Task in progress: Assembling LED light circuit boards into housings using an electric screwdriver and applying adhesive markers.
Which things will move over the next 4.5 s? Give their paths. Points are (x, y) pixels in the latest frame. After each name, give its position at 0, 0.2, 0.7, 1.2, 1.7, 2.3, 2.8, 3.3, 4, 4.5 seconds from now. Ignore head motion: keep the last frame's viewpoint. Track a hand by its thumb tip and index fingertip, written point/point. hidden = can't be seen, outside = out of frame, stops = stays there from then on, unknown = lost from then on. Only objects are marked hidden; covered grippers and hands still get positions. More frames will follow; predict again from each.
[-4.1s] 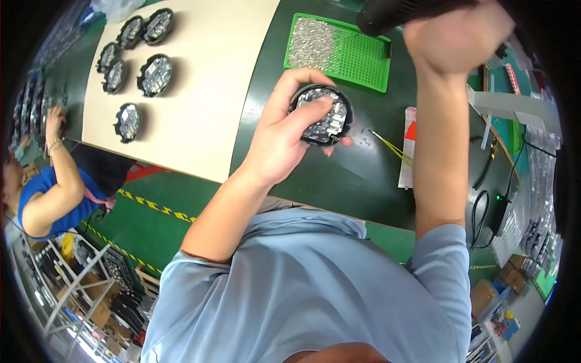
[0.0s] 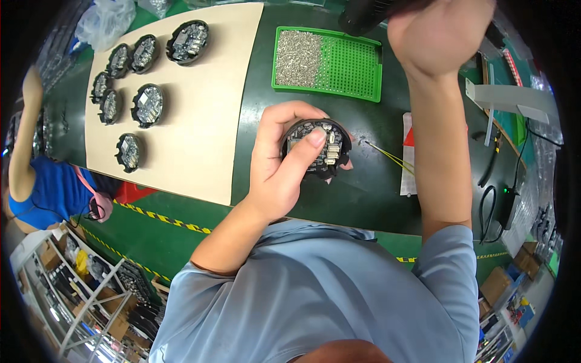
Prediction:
round black housing with circuit board: (317, 148) (314, 144) (310, 136) (319, 148) (317, 149) (300, 127) (304, 127) (304, 126) (309, 155) (319, 229)
black electric screwdriver: (377, 11) (378, 8) (441, 18) (448, 65) (443, 69) (410, 92) (380, 103) (348, 161) (501, 120) (499, 86)
left hand: (319, 137)/(315, 115) (314, 127)/(313, 107) (305, 111)/(310, 95) (310, 121)/(321, 101) (299, 114)/(318, 110) (300, 105)/(314, 83) (308, 109)/(318, 89) (304, 104)/(317, 89) (317, 136)/(324, 113) (330, 210)/(315, 134)

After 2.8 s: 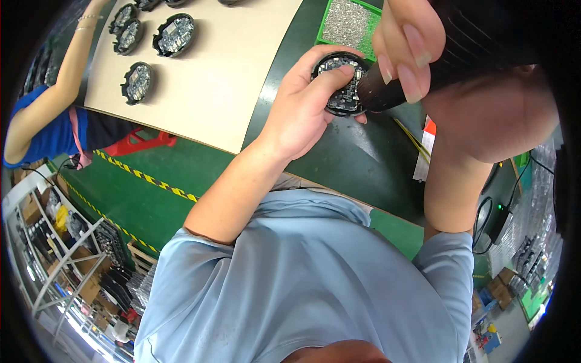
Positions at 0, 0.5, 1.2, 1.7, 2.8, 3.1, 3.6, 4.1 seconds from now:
round black housing with circuit board: (342, 83) (343, 83) (350, 105) (377, 154) (380, 187) (367, 191) (368, 181) (303, 139)
black electric screwdriver: (454, 54) (460, 65) (533, 96) (528, 81) (507, 68) (495, 57) (428, 47) (428, 47)
yellow tweezers: (413, 140) (413, 140) (413, 140) (413, 140) (413, 140) (413, 140) (414, 139) (500, 148)
left hand: (348, 68)/(360, 55) (345, 64)/(359, 54) (358, 92)/(368, 73) (382, 152)/(384, 70) (382, 166)/(396, 107) (377, 174)/(387, 134) (374, 169)/(383, 122) (301, 125)/(309, 97)

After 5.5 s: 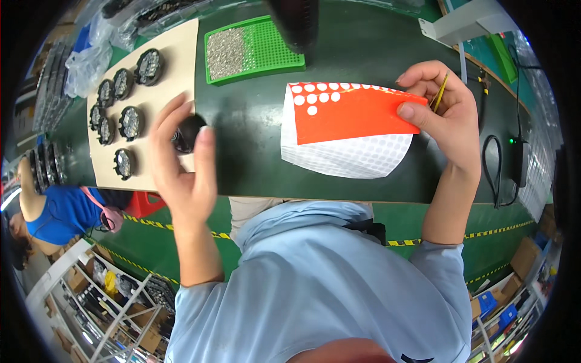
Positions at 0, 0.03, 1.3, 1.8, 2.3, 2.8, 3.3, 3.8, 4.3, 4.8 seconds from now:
yellow tweezers: (439, 94) (434, 95) (421, 129) (428, 129) (420, 124) (421, 121) (428, 128) (480, 101) (455, 101) (190, 206)
red and white sticker sheet: (350, 127) (348, 129) (348, 155) (349, 163) (348, 156) (344, 160) (344, 164) (361, 133) (376, 128) (356, 146)
left hand: (210, 133)/(193, 103) (218, 132)/(198, 100) (348, 129)/(347, 117) (357, 137)/(352, 124) (346, 124)/(343, 116) (348, 129)/(343, 117) (353, 137)/(348, 124) (344, 94)/(342, 79) (354, 132)/(354, 102) (300, 136)/(304, 137)
right hand: (397, 110)/(400, 81) (393, 111)/(396, 81) (379, 126)/(379, 109) (385, 125)/(391, 117) (384, 121)/(387, 109) (386, 121)/(388, 108) (385, 121)/(392, 112) (426, 82)/(435, 77) (420, 89)/(423, 85) (318, 113)/(319, 109)

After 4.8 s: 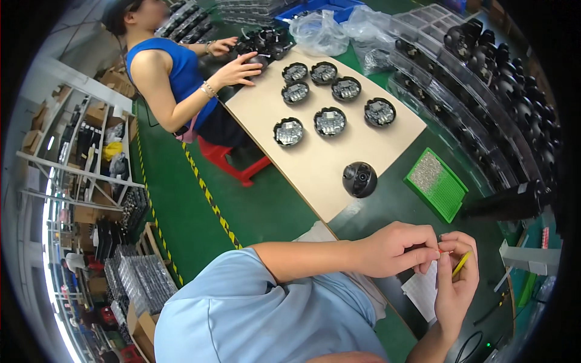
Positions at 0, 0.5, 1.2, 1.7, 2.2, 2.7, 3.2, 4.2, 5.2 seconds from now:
round black housing with circuit board: (360, 180) (360, 180) (360, 180) (360, 180) (390, 208) (417, 246) (416, 248) stops
yellow tweezers: (460, 265) (467, 265) (459, 261) (454, 267) (457, 257) (463, 264) (460, 265) (461, 267) (478, 271)
small red dot sticker: hidden (421, 219) (429, 238) (420, 252) (430, 229) hidden hidden hidden hidden
left hand: (432, 259)/(430, 260) (422, 204)/(414, 225) (434, 222)/(419, 245) (405, 214)/(404, 216) (392, 203)/(405, 188) (425, 234)/(434, 237) (425, 237)/(433, 237) (429, 239)/(434, 238) (417, 248)/(442, 231)
right hand: (444, 255)/(445, 254) (501, 254)/(465, 248) (451, 265)/(448, 249) (442, 269)/(441, 261) (451, 253)/(450, 241) (456, 256)/(457, 246) (452, 255)/(454, 245) (451, 256)/(454, 246) (489, 267)/(473, 262)

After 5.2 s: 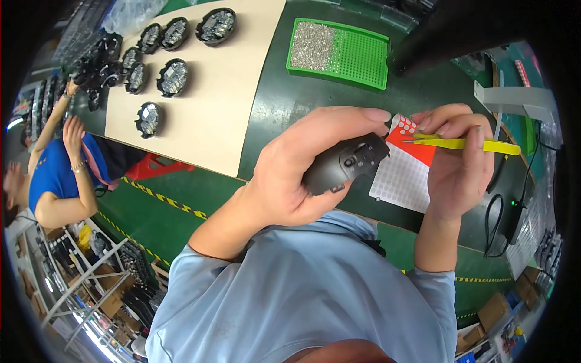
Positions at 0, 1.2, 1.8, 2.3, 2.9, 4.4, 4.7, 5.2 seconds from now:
round black housing with circuit board: (216, 26) (216, 26) (216, 26) (216, 26) (216, 26) (336, 133) (336, 151) (331, 182)
yellow tweezers: (463, 144) (437, 138) (414, 142) (414, 148) (371, 122) (398, 145) stops
right hand: (479, 133)/(449, 133) (431, 125)/(411, 130) (399, 132)/(392, 135) (399, 138)/(395, 142) (379, 128)/(381, 116) (350, 134)/(348, 107) (375, 117)/(371, 100) (368, 166)/(362, 156)

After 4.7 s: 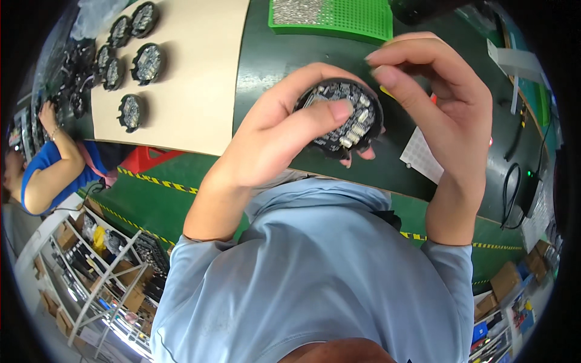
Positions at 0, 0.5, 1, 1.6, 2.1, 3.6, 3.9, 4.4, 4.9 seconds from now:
round black housing with circuit board: (340, 116) (338, 153) (331, 111) (327, 97) (327, 98) (317, 85) (320, 75) (322, 77) (322, 81)
black electric screwdriver: (422, 9) (422, 9) (422, 9) (422, 9) (422, 9) (422, 9) (422, 9) hidden outside
left hand: (341, 100)/(364, 91) (342, 163)/(367, 132) (334, 87)/(360, 81) (320, 71)/(342, 63) (322, 78)/(339, 59) (311, 66)/(315, 42) (314, 55)/(317, 38) (317, 56)/(323, 41) (318, 54)/(333, 42)
right hand: (382, 73)/(375, 52) (380, 133)/(371, 120) (367, 96)/(346, 52) (341, 94)/(339, 51) (343, 100)/(346, 55) (410, 74)/(436, 33) unknown

